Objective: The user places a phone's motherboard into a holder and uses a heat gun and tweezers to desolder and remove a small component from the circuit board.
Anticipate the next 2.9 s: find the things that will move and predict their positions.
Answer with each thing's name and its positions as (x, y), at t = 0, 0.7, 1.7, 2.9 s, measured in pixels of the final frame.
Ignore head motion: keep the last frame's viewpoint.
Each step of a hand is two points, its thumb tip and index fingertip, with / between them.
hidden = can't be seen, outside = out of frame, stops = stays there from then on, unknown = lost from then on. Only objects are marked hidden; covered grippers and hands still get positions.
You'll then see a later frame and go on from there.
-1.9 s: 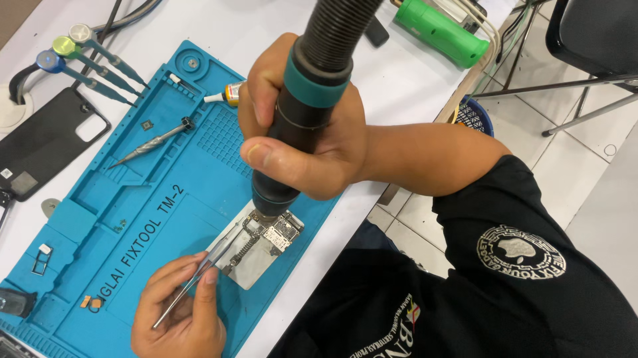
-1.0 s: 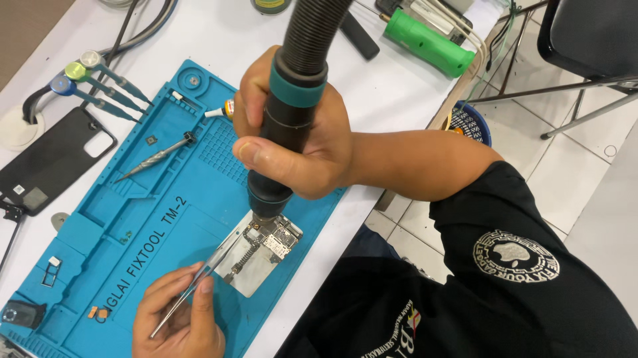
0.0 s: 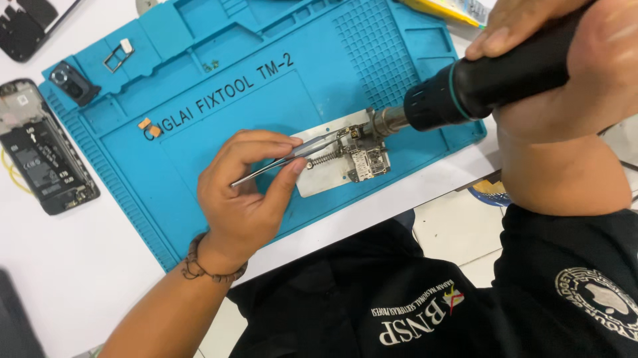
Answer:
black and teal heat gun: (518, 80) (511, 79) (631, 34) (624, 32)
metal tweezers: (289, 158) (295, 161) (294, 132) (282, 145)
left hand: (302, 157)/(290, 153) (313, 158)/(301, 155) (301, 131)/(291, 126) (296, 143)/(285, 139)
right hand: (603, 18)/(495, 45) (599, 21)/(503, 52) (597, 3)/outside (581, 11)/outside

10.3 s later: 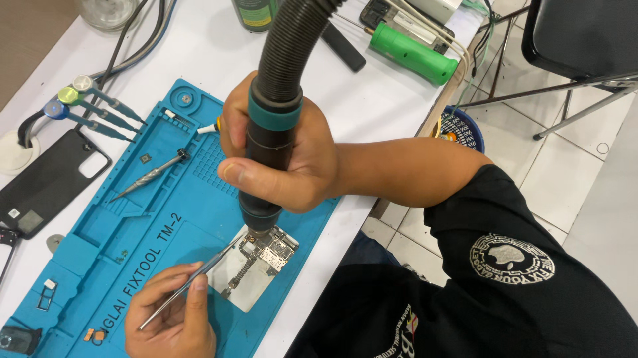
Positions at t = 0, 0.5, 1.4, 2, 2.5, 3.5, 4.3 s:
black and teal heat gun: (268, 149) (270, 157) (273, 149) (268, 180) (258, 180) (258, 185) (266, 167)
metal tweezers: (192, 279) (191, 288) (189, 298) (188, 288) (194, 281) (199, 285) (195, 273)
left hand: (199, 276)/(184, 281) (201, 281)/(186, 285) (202, 286)/(186, 294) (200, 277)/(186, 285) (204, 275)/(193, 279) (204, 274)/(194, 278) (204, 269)/(193, 274)
right hand: (223, 168)/(239, 141) (229, 172)/(243, 145) (229, 164)/(243, 138) (264, 142)/(257, 141) (240, 154)/(241, 138) (228, 161)/(241, 132) (242, 144)/(253, 121)

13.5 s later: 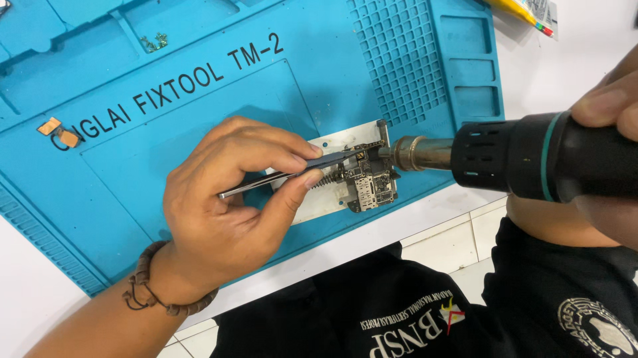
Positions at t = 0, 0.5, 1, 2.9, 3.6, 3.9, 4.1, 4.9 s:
metal tweezers: (291, 173) (289, 172) (297, 182) (291, 232) (257, 191) (232, 172) (232, 159) (271, 202)
left hand: (317, 167)/(299, 168) (318, 168)/(295, 168) (309, 180)/(289, 182) (302, 220)/(287, 226) (271, 187)/(250, 182) (256, 161)/(233, 159) (250, 154)/(223, 144) (282, 196)/(268, 190)

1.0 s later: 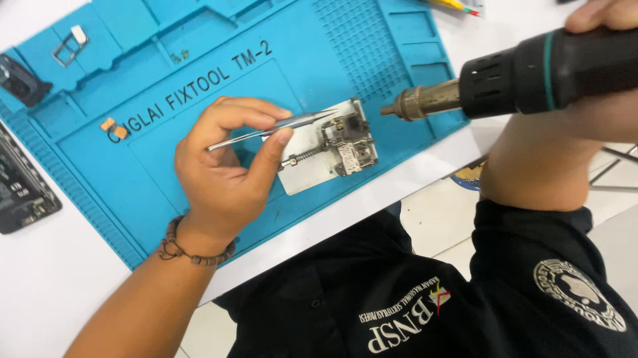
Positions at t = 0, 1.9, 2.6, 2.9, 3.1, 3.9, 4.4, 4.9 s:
black and teal heat gun: (568, 68) outside outside outside outside outside outside outside
metal tweezers: (273, 129) (267, 155) (245, 139) (228, 131) (229, 127) (254, 141) (250, 139) (244, 149)
left hand: (283, 128)/(267, 128) (275, 146)/(262, 147) (255, 136)/(239, 130) (245, 124)/(228, 121) (241, 122)/(221, 115) (262, 138)/(250, 130) (259, 143)/(245, 136) (256, 150)/(239, 143)
right hand: (625, 72)/(610, 28) outside unknown

